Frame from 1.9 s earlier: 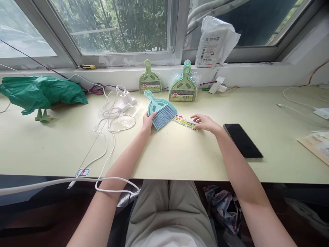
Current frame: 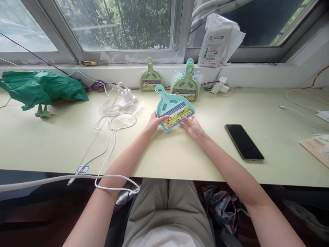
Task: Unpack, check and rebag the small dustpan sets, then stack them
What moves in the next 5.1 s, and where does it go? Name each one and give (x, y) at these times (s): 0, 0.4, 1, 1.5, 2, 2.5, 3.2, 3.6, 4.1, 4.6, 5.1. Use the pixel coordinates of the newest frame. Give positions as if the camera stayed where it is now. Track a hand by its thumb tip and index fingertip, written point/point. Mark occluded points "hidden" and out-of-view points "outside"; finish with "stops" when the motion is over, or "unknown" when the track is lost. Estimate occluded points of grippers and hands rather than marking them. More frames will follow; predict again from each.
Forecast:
light blue dustpan with brush: (173, 109) (175, 110) (175, 110) (175, 109) (175, 109) (175, 110) (176, 109) (174, 111) (174, 112) (174, 113) (171, 117)
clear plastic bag: (125, 110) (125, 110) (125, 110) (125, 110) (125, 110) (125, 110) (125, 110) (124, 110) (138, 110) (151, 108) (150, 110)
left hand: (170, 116)/(166, 111) (169, 116)/(168, 111) (169, 116)/(168, 111) (170, 116)/(168, 112) (170, 116)/(168, 111) (169, 116)/(167, 111) (165, 111)/(167, 112) (144, 108)/(144, 104) (144, 115)/(150, 114) (155, 117)/(155, 114) (143, 111)/(148, 102)
right hand: (182, 117)/(185, 110) (179, 119)/(179, 117) (180, 119)/(179, 117) (180, 119)/(179, 117) (180, 119)/(180, 117) (180, 119)/(179, 117) (180, 119)/(179, 118) (179, 120)/(179, 118) (179, 120)/(179, 118) (179, 120)/(179, 118) (177, 122)/(177, 121)

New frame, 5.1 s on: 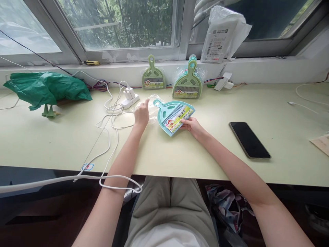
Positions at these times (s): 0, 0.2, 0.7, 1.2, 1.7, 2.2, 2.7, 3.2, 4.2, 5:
light blue dustpan with brush: (174, 115) (174, 115) (175, 115) (176, 114) (177, 109) (178, 106) (180, 104) (181, 106) (183, 101) (172, 111)
printed label card: (179, 119) (180, 119) (179, 119) (179, 119) (181, 116) (183, 114) (184, 114) (185, 115) (187, 112) (178, 121)
clear plastic bag: (152, 108) (149, 100) (149, 99) (164, 101) (168, 94) (171, 94) (173, 93) (175, 95) (180, 93) (175, 102)
left hand: (146, 109)/(150, 100) (144, 106)/(147, 100) (146, 107)/(149, 105) (165, 113)/(167, 111) (158, 104)/(153, 102) (171, 110)/(173, 107) (173, 112)/(175, 109) (176, 118)/(176, 110) (179, 117)/(181, 111) (161, 105)/(177, 108)
right hand: (180, 120)/(179, 119) (179, 120)/(179, 119) (180, 120)/(179, 119) (179, 120)/(179, 119) (182, 117)/(181, 115) (183, 116)/(182, 115) (184, 115)/(183, 114) (184, 116)/(184, 115) (187, 113)/(187, 111) (178, 121)/(177, 117)

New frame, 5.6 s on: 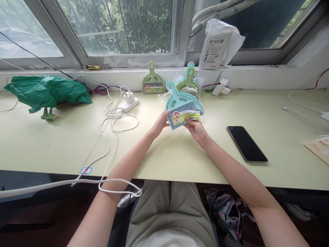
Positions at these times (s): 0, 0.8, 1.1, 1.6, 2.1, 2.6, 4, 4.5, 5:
clear plastic bag: (181, 100) (184, 102) (186, 104) (181, 105) (183, 106) (184, 105) (184, 106) (184, 106) (177, 110)
left hand: (168, 110)/(174, 109) (177, 121)/(176, 114) (177, 120)/(179, 115) (156, 105)/(173, 107) (159, 104)/(172, 107) (174, 117)/(173, 111) (174, 118)/(173, 111) (173, 118)/(172, 112) (167, 117)/(167, 111)

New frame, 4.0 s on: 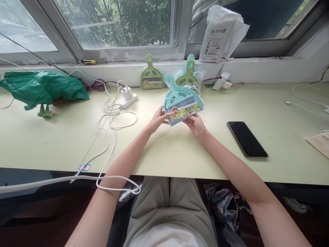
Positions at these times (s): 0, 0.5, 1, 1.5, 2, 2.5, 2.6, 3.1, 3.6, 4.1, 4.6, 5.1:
light blue dustpan with brush: (181, 102) (181, 101) (176, 103) (168, 102) (173, 104) (175, 104) (175, 104) (171, 105) (173, 111) (173, 112) (172, 113) (170, 113)
printed label card: (184, 112) (184, 112) (178, 110) (170, 109) (175, 112) (177, 114) (177, 114) (173, 112) (175, 118) (173, 117) (172, 119) (169, 121)
clear plastic bag: (183, 102) (183, 101) (176, 105) (169, 105) (173, 105) (175, 105) (175, 105) (171, 106) (173, 113) (173, 114) (172, 114) (169, 115)
left hand: (173, 113)/(172, 107) (172, 113)/(171, 108) (166, 113)/(165, 106) (157, 111)/(159, 109) (164, 117)/(164, 110) (168, 117)/(168, 109) (168, 117)/(167, 109) (164, 114)/(163, 107) (167, 116)/(166, 109) (163, 109)/(170, 112) (162, 117)/(164, 115) (161, 117)/(164, 116)
right hand: (186, 112)/(185, 110) (185, 113)/(185, 111) (189, 112)/(186, 111) (186, 115)/(184, 105) (191, 109)/(187, 111) (192, 109)/(190, 109) (191, 109)/(190, 109) (195, 108)/(186, 112) (182, 122)/(178, 116) (179, 123)/(176, 117) (179, 125)/(176, 119) (180, 127)/(176, 124)

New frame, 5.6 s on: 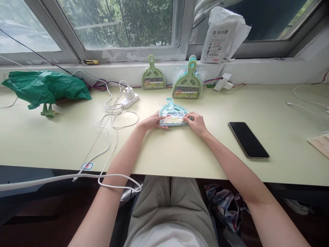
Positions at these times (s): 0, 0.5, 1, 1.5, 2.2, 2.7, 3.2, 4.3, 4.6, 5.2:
light blue dustpan with brush: (174, 113) (176, 111) (175, 110) (175, 110) (176, 104) (177, 104) (175, 105) (151, 78) stops
printed label card: (174, 120) (175, 117) (174, 116) (175, 117) (177, 116) (177, 116) (174, 116) (152, 87) stops
clear plastic bag: (174, 115) (176, 111) (175, 111) (175, 111) (176, 106) (177, 106) (175, 106) (151, 79) stops
left hand: (167, 117)/(166, 110) (168, 114)/(169, 116) (165, 112)/(159, 103) (167, 118)/(166, 112) (170, 113)/(166, 107) (169, 116)/(166, 107) (160, 116)/(161, 109) (144, 107)/(147, 106) stops
right hand: (184, 117)/(184, 121) (185, 115)/(185, 119) (184, 118)/(183, 118) (188, 118)/(196, 106) (190, 115)/(189, 108) (187, 115)/(190, 108) (185, 117)/(186, 113) (162, 88)/(163, 83) (163, 88)/(164, 82) (159, 89)/(166, 79)

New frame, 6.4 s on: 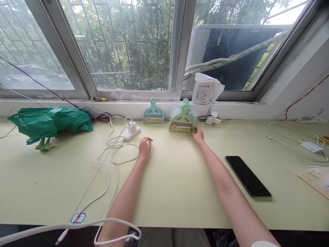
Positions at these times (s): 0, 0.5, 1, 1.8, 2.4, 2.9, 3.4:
bagged green dustpan set: (182, 121) (179, 129) (179, 149) (181, 145) (183, 149) (184, 148) (188, 146)
left hand: (149, 141)/(153, 142) (160, 142)/(158, 137) (172, 149)/(172, 150) (172, 149)/(173, 148) (168, 149)/(170, 152) (165, 145)/(166, 146) (172, 151)/(172, 155)
right hand: (189, 131)/(193, 129) (188, 137)/(189, 135) (192, 153)/(192, 143) (189, 152)/(189, 154) (193, 151)/(195, 146) (193, 151)/(193, 145) (195, 150)/(196, 144)

